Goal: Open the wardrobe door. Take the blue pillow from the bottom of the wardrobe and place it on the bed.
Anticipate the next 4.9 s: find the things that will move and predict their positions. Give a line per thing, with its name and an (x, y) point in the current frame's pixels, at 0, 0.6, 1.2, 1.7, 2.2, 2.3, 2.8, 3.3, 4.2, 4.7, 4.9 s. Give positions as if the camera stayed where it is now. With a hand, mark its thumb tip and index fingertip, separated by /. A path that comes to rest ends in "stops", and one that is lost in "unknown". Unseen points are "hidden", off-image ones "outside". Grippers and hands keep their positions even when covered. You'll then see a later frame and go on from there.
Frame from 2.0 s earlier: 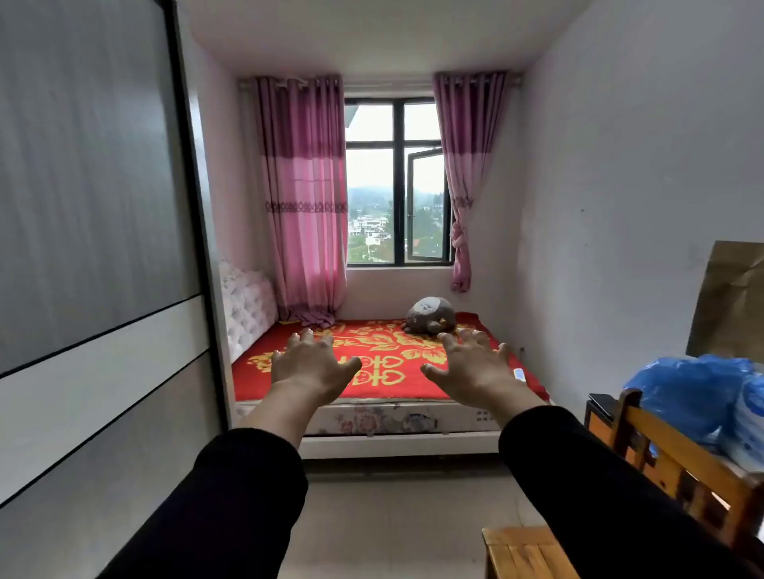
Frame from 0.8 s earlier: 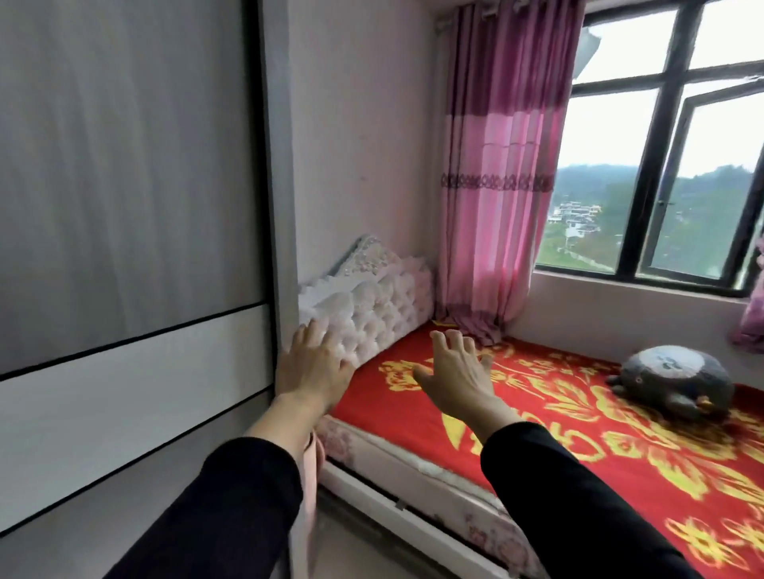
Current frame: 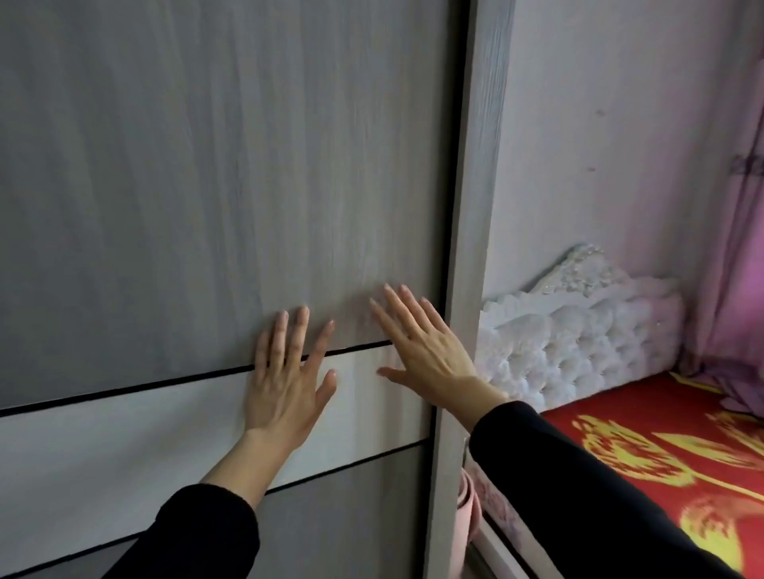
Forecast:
gray sliding wardrobe door with white stripe: (203, 310) (192, 310) (111, 329) outside outside outside outside outside outside stops
left hand: (331, 369)/(324, 320) (311, 367)/(313, 329) (248, 377)/(251, 339) (90, 411)/(90, 363) outside outside outside outside outside outside outside
right hand: (378, 372)/(376, 297) (370, 376)/(350, 308) (316, 388)/(291, 316) (185, 416)/(144, 340) (78, 418)/(4, 360) (21, 427)/outside outside outside outside outside outside

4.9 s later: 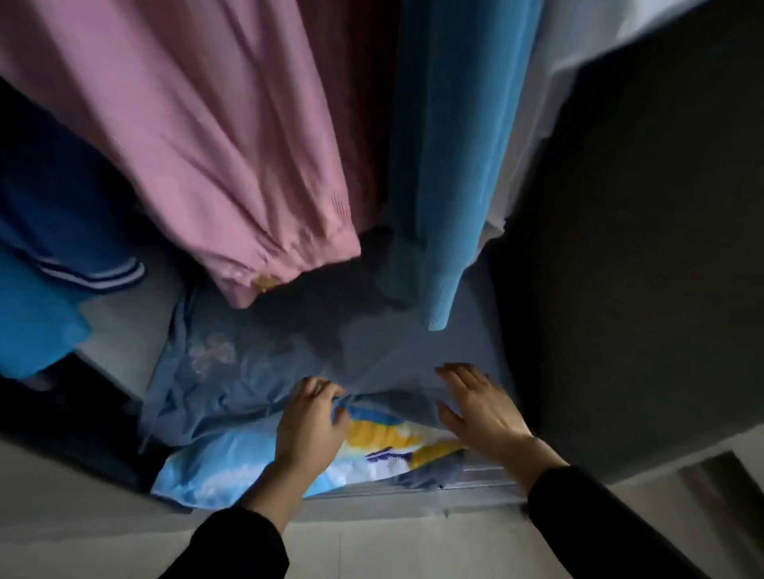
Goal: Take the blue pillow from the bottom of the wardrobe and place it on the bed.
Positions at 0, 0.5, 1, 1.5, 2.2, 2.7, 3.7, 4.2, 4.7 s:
blue pillow: (334, 346) (334, 346) (343, 343) (345, 354) (341, 468) hidden hidden outside outside
left hand: (338, 412)/(339, 397) (303, 343)/(289, 319) (313, 315)/(301, 285) (287, 302)/(290, 302) (289, 341)/(293, 349) (383, 414)/(376, 438) unknown
right hand: (439, 405)/(436, 370) (397, 351)/(415, 319) (400, 322)/(409, 302) (405, 306)/(411, 316) (461, 445)/(471, 489) outside unknown

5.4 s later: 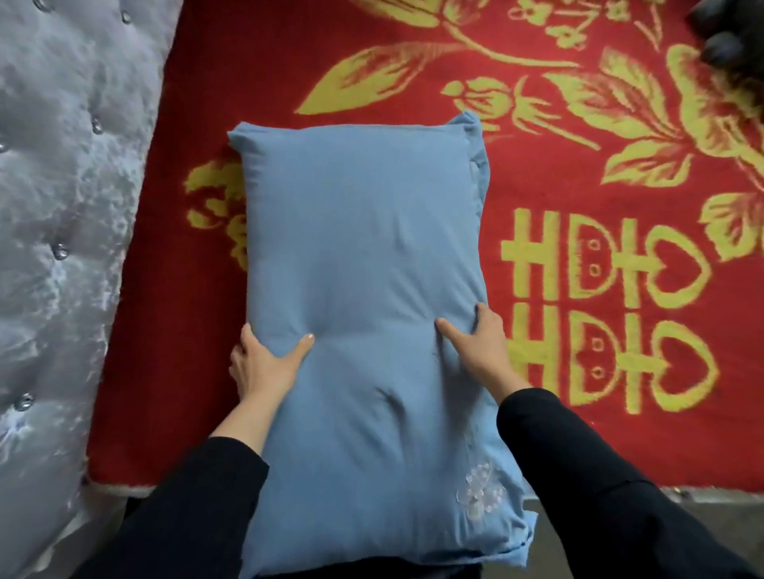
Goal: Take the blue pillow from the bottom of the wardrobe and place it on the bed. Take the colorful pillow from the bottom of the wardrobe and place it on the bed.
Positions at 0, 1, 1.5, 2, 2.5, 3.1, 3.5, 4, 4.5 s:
blue pillow: (370, 340) (324, 182) (286, 38) (293, 50) (314, 51) stops
left hand: (311, 337)/(246, 326) (244, 147)/(188, 128) (265, 95)/(215, 28) (269, 133)/(231, 80) (273, 200)/(262, 182) outside/(357, 549) outside outside outside
right hand: (437, 322)/(477, 305) (406, 160)/(420, 130) (308, 108)/(332, 52) (303, 143)/(321, 90) (320, 209)/(324, 171) (431, 544)/(405, 491) outside outside outside

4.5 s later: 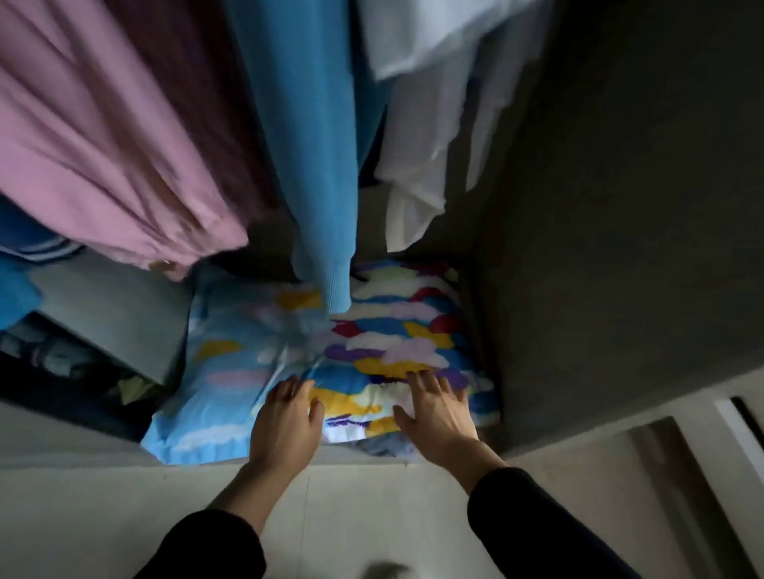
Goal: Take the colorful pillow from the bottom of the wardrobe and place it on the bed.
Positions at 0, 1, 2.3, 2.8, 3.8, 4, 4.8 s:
colorful feather-print pillow: (328, 358) (321, 361) (227, 524) hidden hidden hidden outside
left hand: (315, 401)/(310, 386) (288, 355)/(283, 343) (134, 413)/(140, 418) outside unknown
right hand: (394, 406)/(407, 372) (358, 350)/(368, 334) (352, 455)/(349, 449) unknown

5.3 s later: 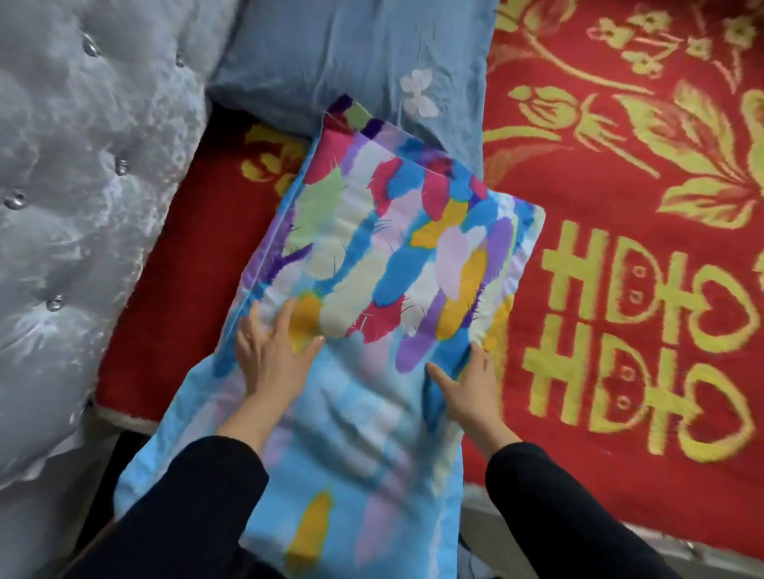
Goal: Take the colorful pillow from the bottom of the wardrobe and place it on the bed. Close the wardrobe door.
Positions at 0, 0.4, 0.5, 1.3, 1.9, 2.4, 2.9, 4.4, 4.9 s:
colorful feather-print pillow: (358, 358) (364, 346) (362, 346) (272, 316) (275, 339) stops
left hand: (320, 338)/(290, 298) (320, 324)/(258, 275) (315, 324)/(254, 275) (206, 328)/(168, 291) (284, 382)/(259, 352) outside outside unknown
right hand: (429, 366)/(462, 349) (426, 365)/(464, 356) (430, 361)/(454, 360) (353, 344)/(374, 328) (344, 391)/(358, 341) outside outside unknown

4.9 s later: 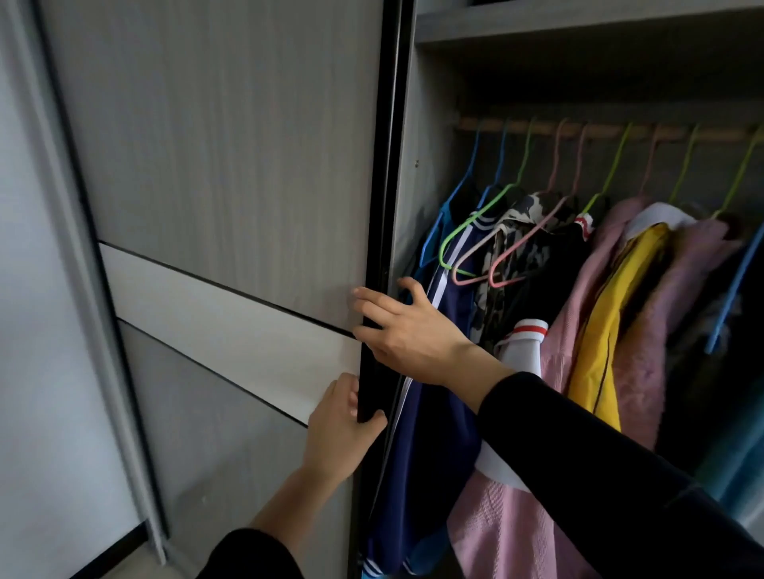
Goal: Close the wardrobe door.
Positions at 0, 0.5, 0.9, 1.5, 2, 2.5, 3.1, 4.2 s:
gray sliding wardrobe door with white stripe: (221, 245) (279, 273) (405, 329) (643, 417) outside outside outside (728, 378)
left hand: (382, 413)/(365, 400) (442, 439)/(429, 437) (586, 512)/(578, 516) outside outside outside outside outside
right hand: (376, 340)/(368, 331) (454, 368)/(448, 361) (637, 432)/(622, 428) outside outside outside outside outside

